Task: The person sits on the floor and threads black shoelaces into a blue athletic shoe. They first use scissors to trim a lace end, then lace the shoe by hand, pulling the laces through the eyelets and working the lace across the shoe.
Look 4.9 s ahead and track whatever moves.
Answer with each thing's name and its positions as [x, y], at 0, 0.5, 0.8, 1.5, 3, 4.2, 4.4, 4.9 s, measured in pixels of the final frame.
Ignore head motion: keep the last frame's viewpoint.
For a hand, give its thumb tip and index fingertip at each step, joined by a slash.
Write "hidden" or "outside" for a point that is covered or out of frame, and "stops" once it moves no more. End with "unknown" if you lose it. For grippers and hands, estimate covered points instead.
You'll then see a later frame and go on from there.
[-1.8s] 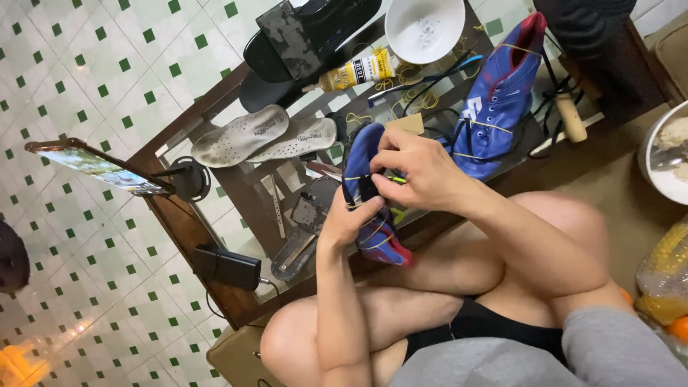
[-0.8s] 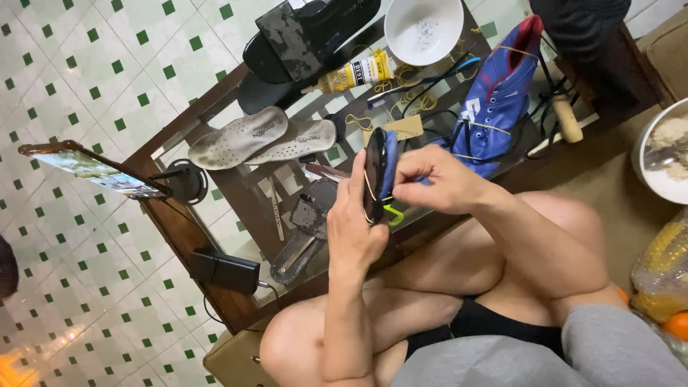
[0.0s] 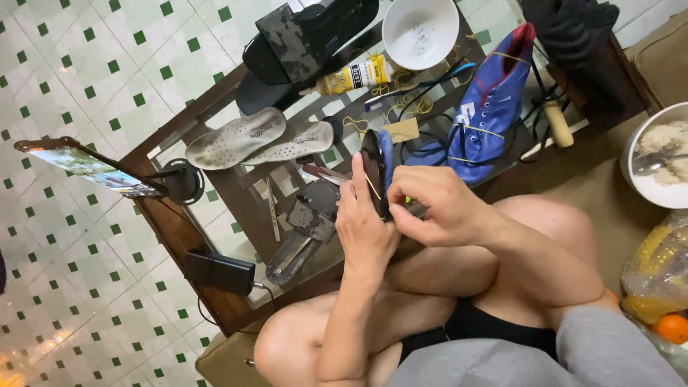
blue athletic shoe with red lining: [378, 183] [392, 209] [377, 207] [374, 214] [380, 212] [380, 206] [370, 209] [376, 212]
left hand: [393, 203]/[355, 155] [406, 218]/[400, 193] [384, 216]/[392, 184] [370, 217]/[396, 183] [372, 206]/[394, 198] [383, 198]/[403, 197] [384, 202]/[400, 194] [369, 197]/[405, 210]
right hand: [388, 206]/[396, 212] [389, 184]/[388, 186] [418, 156]/[407, 154] [407, 170]/[405, 162] [408, 172]/[402, 175] [401, 160]/[400, 163] [415, 149]/[408, 149] [400, 173]/[399, 172]

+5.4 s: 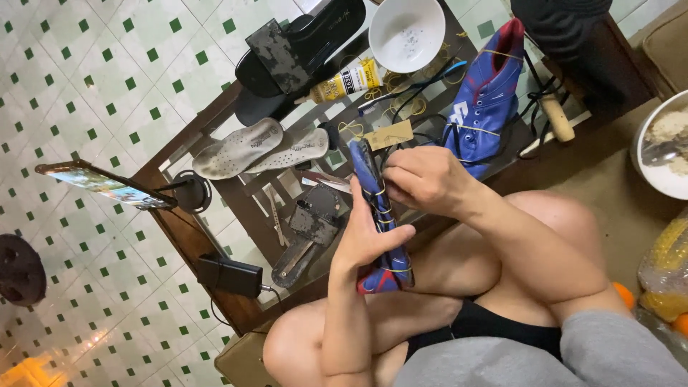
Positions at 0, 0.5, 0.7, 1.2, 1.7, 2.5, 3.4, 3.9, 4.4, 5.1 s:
blue athletic shoe with red lining: [378, 217] [371, 238] [364, 241] [374, 253] [373, 271] [388, 300] [354, 208] [372, 184] [375, 184] [383, 189]
yellow rubber band: [375, 190] [373, 207] [365, 206] [377, 208] [383, 226] [397, 262] hidden hidden hidden hidden
left hand: [423, 229]/[365, 159] [401, 261]/[383, 198] [379, 269]/[369, 211] [382, 283]/[399, 241] [379, 306]/[401, 271] [383, 328]/[413, 283] [386, 220]/[336, 198] [371, 204]/[360, 209] [365, 207]/[357, 213] [322, 207]/[320, 203]
right hand: [383, 180]/[387, 174] [381, 192]/[386, 183] [383, 201]/[388, 203] [387, 159]/[399, 182] [394, 178]/[400, 199] [394, 232]/[412, 231] [365, 210]/[354, 180] [376, 156]/[372, 150] [379, 154]/[371, 146] [382, 150]/[377, 151]

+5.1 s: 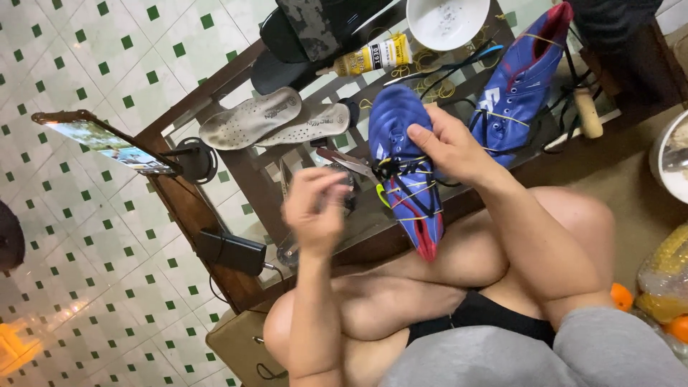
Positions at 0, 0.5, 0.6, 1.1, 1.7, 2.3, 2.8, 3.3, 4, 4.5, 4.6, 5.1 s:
blue athletic shoe with red lining: [406, 169] [403, 168] [403, 165] [393, 171] [393, 170] [396, 165] [398, 173] [403, 168] [398, 161] [385, 162] stops
left hand: [345, 181]/[344, 176] [363, 183]/[361, 206] [353, 191]/[349, 206] [376, 178]/[372, 179] [367, 168]/[368, 164] [372, 166]/[368, 166] [363, 170]/[363, 170] [375, 169]/[375, 170] [384, 165]/[358, 133] [369, 166]/[364, 154] [370, 169]/[362, 156] [364, 170]/[359, 156]
right hand: [409, 127]/[402, 128] [404, 122]/[401, 130] [404, 117]/[400, 125] [379, 175]/[372, 141] [380, 159]/[389, 154] [386, 149]/[390, 150] [392, 147]/[397, 149] [400, 153]/[405, 155] [398, 159]/[403, 161] [373, 168]/[380, 154] [377, 163]/[380, 153] [390, 161]/[388, 162]

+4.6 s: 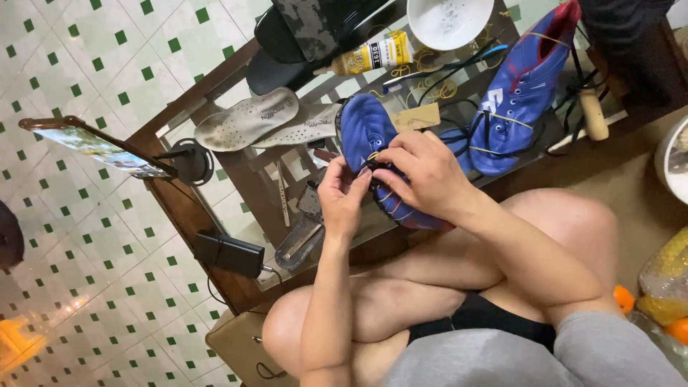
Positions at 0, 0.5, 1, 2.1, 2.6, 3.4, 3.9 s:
left hand: [369, 173]/[361, 160] [363, 174]/[357, 160] [342, 171]/[339, 157] [362, 162]/[364, 169] [354, 161]/[357, 169] [371, 162]/[374, 158] [335, 163]/[316, 152]
right hand: [376, 168]/[379, 157] [389, 166]/[387, 167] [433, 177]/[430, 182] [386, 161]/[383, 148] [399, 163]/[389, 148] [401, 164]/[390, 158] [390, 167]/[391, 161]

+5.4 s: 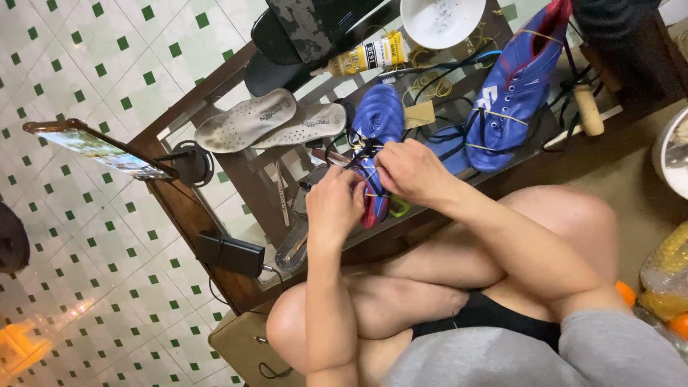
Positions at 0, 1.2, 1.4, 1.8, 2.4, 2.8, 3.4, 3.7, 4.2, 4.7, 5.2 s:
blue athletic shoe with red lining: [375, 154] [368, 141] [367, 140] [368, 144] [370, 148] [400, 148] [409, 137] [413, 122] [428, 112] [378, 122] [408, 120]
yellow rubber band: [402, 204] [402, 204] [366, 179] [372, 183] [373, 177] [415, 193] [420, 209] [419, 205] [417, 199] [394, 193] [398, 196]
left hand: [362, 187]/[359, 188] [336, 171]/[340, 160] [346, 183]/[359, 176] [364, 182]/[364, 187] [360, 175]/[359, 185] [398, 199]/[393, 205] [428, 220]/[396, 228] [413, 202]/[411, 208] [412, 199]/[407, 214] [402, 196]/[381, 213] [388, 198]/[386, 211]
right hand: [376, 168]/[386, 167] [399, 176]/[392, 177] [380, 185]/[382, 182] [396, 187]/[371, 161] [401, 141]/[392, 125] [392, 162]/[383, 152] [400, 173]/[393, 130] [389, 154]/[424, 68] [401, 161]/[411, 121] [416, 206]/[427, 185] [401, 173]/[396, 189]

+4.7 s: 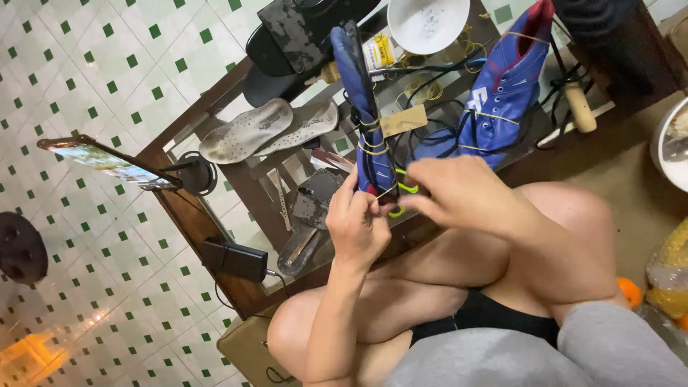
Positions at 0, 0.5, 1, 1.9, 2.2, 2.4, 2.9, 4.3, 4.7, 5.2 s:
blue athletic shoe with red lining: [368, 124] [395, 121] [382, 128] [400, 114] [404, 105] [411, 106] [417, 108] [420, 135] [415, 129] [555, 83]
yellow rubber band: [384, 193] [387, 196] [391, 198] hidden hidden hidden hidden hidden [380, 208] hidden
left hand: [392, 196]/[373, 213] [379, 198]/[377, 211] [405, 207]/[376, 223] [424, 215]/[391, 213] [405, 193]/[395, 203] [408, 197]/[388, 206] [405, 191]/[389, 205] [391, 205]/[396, 209] [379, 208]/[371, 213] [380, 116]/[376, 114]
right hand: [408, 205]/[418, 184] [388, 173]/[385, 189] [444, 99]/[440, 99] [359, 161]/[400, 110] [365, 147]/[405, 105] [373, 141]/[410, 110] [379, 134]/[402, 115] [400, 138]/[406, 135] [399, 163]/[402, 132] [562, 126]/[496, 63]

